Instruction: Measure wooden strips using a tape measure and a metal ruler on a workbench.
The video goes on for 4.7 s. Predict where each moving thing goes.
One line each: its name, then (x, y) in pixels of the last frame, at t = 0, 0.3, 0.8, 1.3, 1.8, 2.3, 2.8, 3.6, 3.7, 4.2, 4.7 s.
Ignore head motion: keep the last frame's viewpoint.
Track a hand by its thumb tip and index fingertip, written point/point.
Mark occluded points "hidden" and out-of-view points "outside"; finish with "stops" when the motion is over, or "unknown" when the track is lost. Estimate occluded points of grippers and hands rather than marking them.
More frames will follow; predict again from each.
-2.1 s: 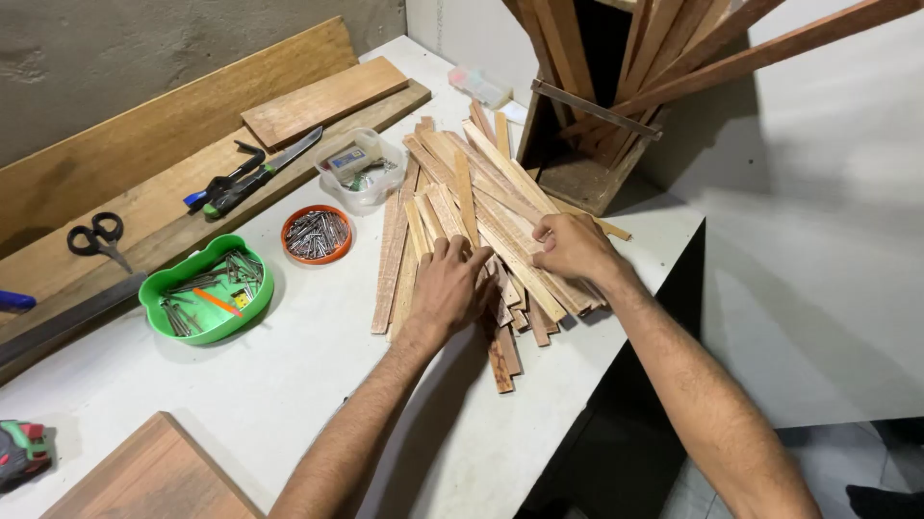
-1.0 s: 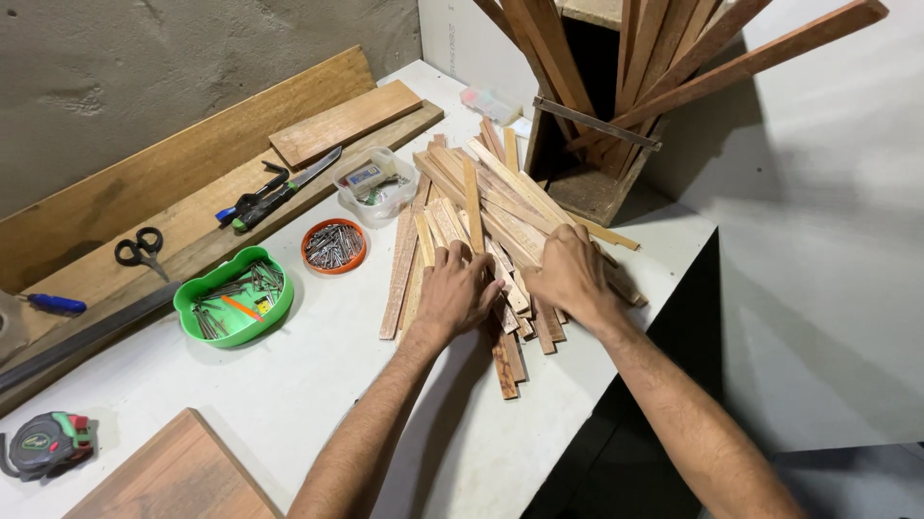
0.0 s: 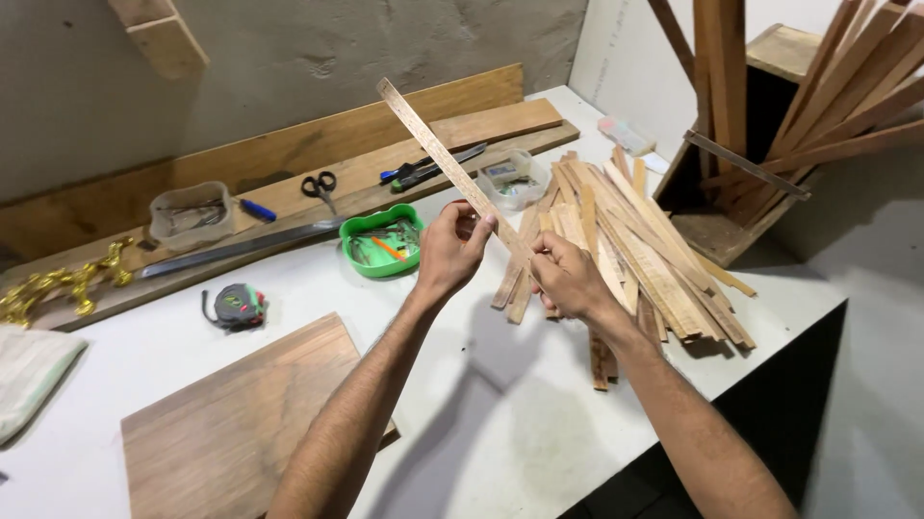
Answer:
thin light wooden strip: (479, 202) (390, 231) (258, 290) (105, 365) outside (76, 418) (261, 344) (348, 320) (361, 314) (382, 316) (402, 316)
wide brown wooden board: (245, 430) (245, 430) (245, 430) (245, 430) (245, 430) (245, 430) (245, 430) (245, 430) (245, 430) (245, 430) (310, 414)
left hand: (491, 217)/(479, 210) (415, 244)/(403, 247) (306, 302)/(285, 296) (159, 363)/(146, 343) (43, 443)/(38, 447) (108, 392)/(111, 390) (200, 309)/(265, 331) (337, 311)/(304, 314) (349, 309)/(313, 296) (369, 319)/(351, 307) (321, 356)/(301, 339)
right hand: (536, 259)/(528, 263) (456, 279)/(458, 293) (322, 322)/(322, 295) (219, 369)/(206, 361) (117, 438)/(112, 453) (177, 400)/(193, 415) (315, 350)/(322, 361) (358, 332)/(363, 311) (378, 327)/(383, 308) (395, 327)/(400, 311) (348, 362)/(365, 340)

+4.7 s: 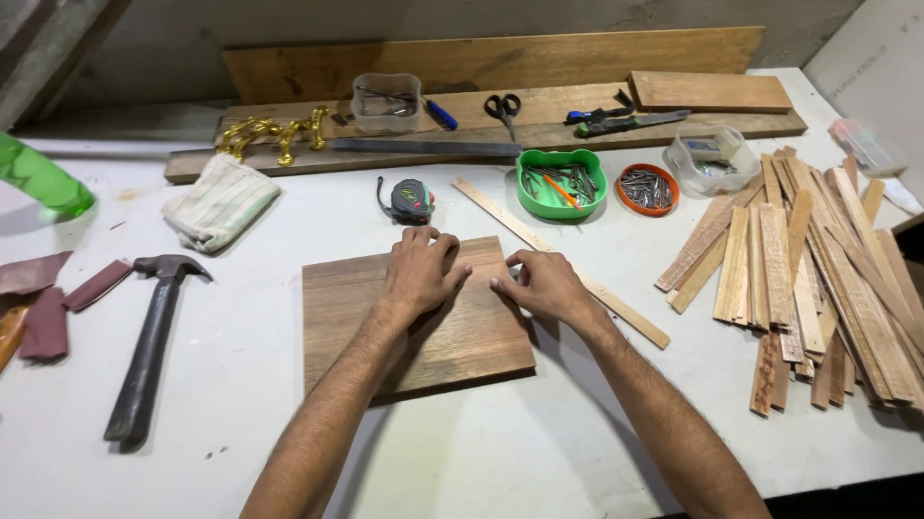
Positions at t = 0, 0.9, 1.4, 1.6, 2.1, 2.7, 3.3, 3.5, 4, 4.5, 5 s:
wide brown wooden board: (414, 317) (376, 330) (324, 338) (325, 336) (287, 336) (278, 334) (274, 346) stops
tape measure: (411, 200) (411, 200) (411, 200) (411, 200) (411, 200) (411, 200) (420, 205) (416, 205) (319, 219) (311, 224) (304, 230)
claw hammer: (150, 346) (150, 346) (150, 346) (150, 346) (141, 356) (132, 368) stops
left hand: (470, 270)/(454, 247) (331, 305)/(302, 284) (344, 295)/(309, 273) (344, 295)/(312, 269) (297, 300)/(267, 271) (345, 280)/(314, 247) (421, 237)/(410, 187) (413, 230)/(406, 183) (319, 243)/(305, 194) (346, 230)/(331, 195) (497, 254)/(490, 224)
right hand: (494, 285)/(511, 270) (445, 299)/(477, 279) (406, 305)/(436, 285) (407, 302)/(437, 285) (367, 301)/(398, 284) (391, 280)/(414, 262) (434, 221)/(436, 182) (422, 221)/(421, 185) (331, 231)/(337, 207) (355, 235)/(365, 202) (526, 253)/(535, 236)

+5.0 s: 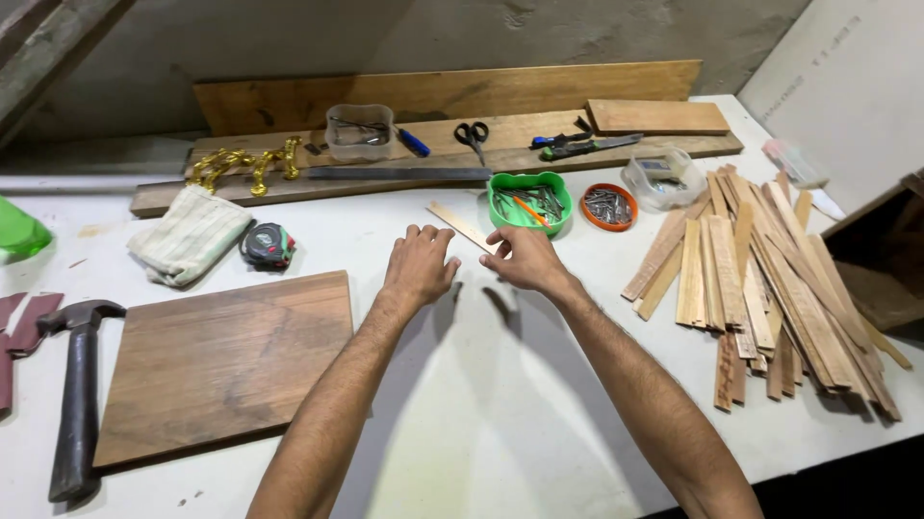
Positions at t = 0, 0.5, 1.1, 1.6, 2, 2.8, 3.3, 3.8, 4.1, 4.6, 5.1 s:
thin light wooden strip: (508, 264) (511, 288) (387, 290) (315, 306) (424, 301) (445, 316) (444, 311) (448, 313) (452, 313) (452, 311) (434, 306)
left hand: (456, 263)/(448, 235) (473, 283)/(462, 256) (368, 247)/(354, 221) (289, 261)/(273, 231) (414, 259)/(402, 235) (437, 277)/(425, 260) (436, 271)/(423, 253) (440, 271)/(428, 251) (441, 270)/(429, 252) (434, 260)/(430, 248) (369, 280)/(361, 259)
right hand: (483, 260)/(491, 245) (506, 286)/(508, 270) (389, 269)/(371, 274) (320, 284)/(296, 280) (424, 276)/(417, 261) (445, 276)/(441, 253) (444, 270)/(436, 247) (444, 269)/(439, 246) (447, 269)/(440, 248) (449, 266)/(444, 248) (433, 274)/(440, 244)

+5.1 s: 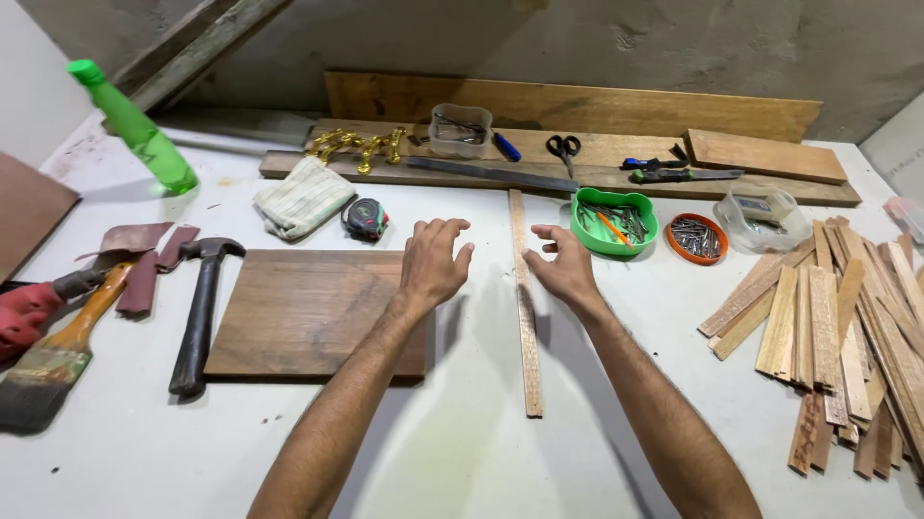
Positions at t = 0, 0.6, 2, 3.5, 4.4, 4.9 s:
folded white cloth: (303, 199) (303, 199) (334, 176) (624, 244) (695, 253) (669, 250)
left hand: (470, 247)/(465, 228) (282, 241)/(268, 220) (284, 138)/(304, 157) (632, 220)/(627, 212) (663, 212)/(675, 217) (657, 225)/(660, 216)
right hand: (526, 254)/(535, 229) (316, 237)/(319, 205) (344, 146)/(347, 155) (695, 217)/(660, 216) (760, 226)/(773, 226) (756, 224)/(706, 218)

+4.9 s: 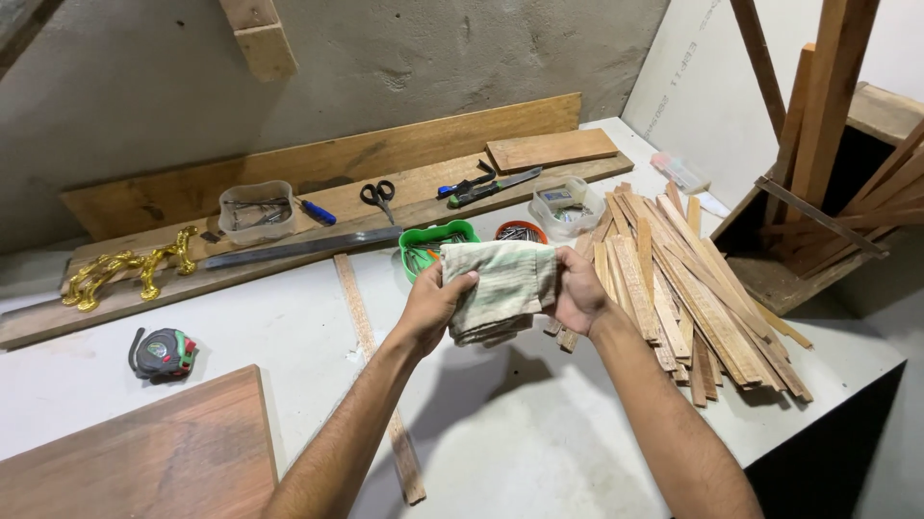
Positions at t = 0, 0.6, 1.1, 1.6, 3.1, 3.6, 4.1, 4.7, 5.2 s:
folded white cloth: (498, 288) (412, 306) (300, 357) (313, 349) (408, 380) (396, 330) (258, 374) (27, 420) (55, 409)
left hand: (474, 274)/(477, 262) (389, 342)/(375, 283) (168, 393)/(220, 367) (258, 410)/(240, 376) (357, 397)/(379, 357) (370, 332)/(347, 327) (152, 401)/(167, 403) outside outside
right hand: (549, 249)/(512, 253) (427, 312)/(418, 285) (294, 370)/(303, 370) (322, 324)/(286, 327) (434, 379)/(384, 367) (414, 337)/(401, 316) (239, 364)/(236, 366) outside (19, 425)/(18, 379)

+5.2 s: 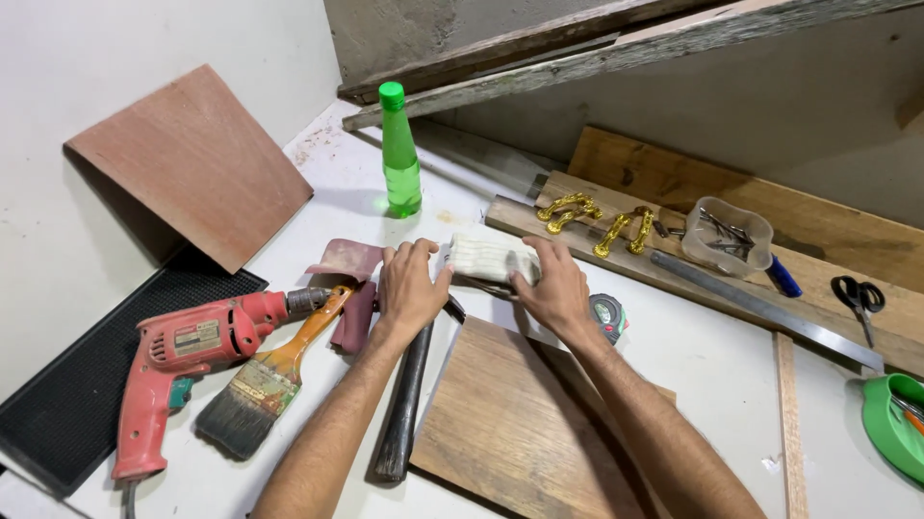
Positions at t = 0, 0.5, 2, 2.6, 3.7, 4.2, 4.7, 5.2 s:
maroon sandpaper sheet: (349, 258) (349, 258) (475, 259) (646, 329) (770, 470) outside (725, 421) (727, 429)
left hand: (449, 269)/(433, 250) (330, 290)/(315, 285) (433, 308)/(441, 267) (686, 380)/(665, 367) outside outside (745, 436)/(772, 413) (738, 439)/(774, 427)
right hand: (514, 275)/(528, 242) (404, 289)/(416, 285) (504, 253)/(496, 272) (796, 382)/(722, 369) outside outside (809, 469)/(795, 427) (828, 504)/(800, 446)

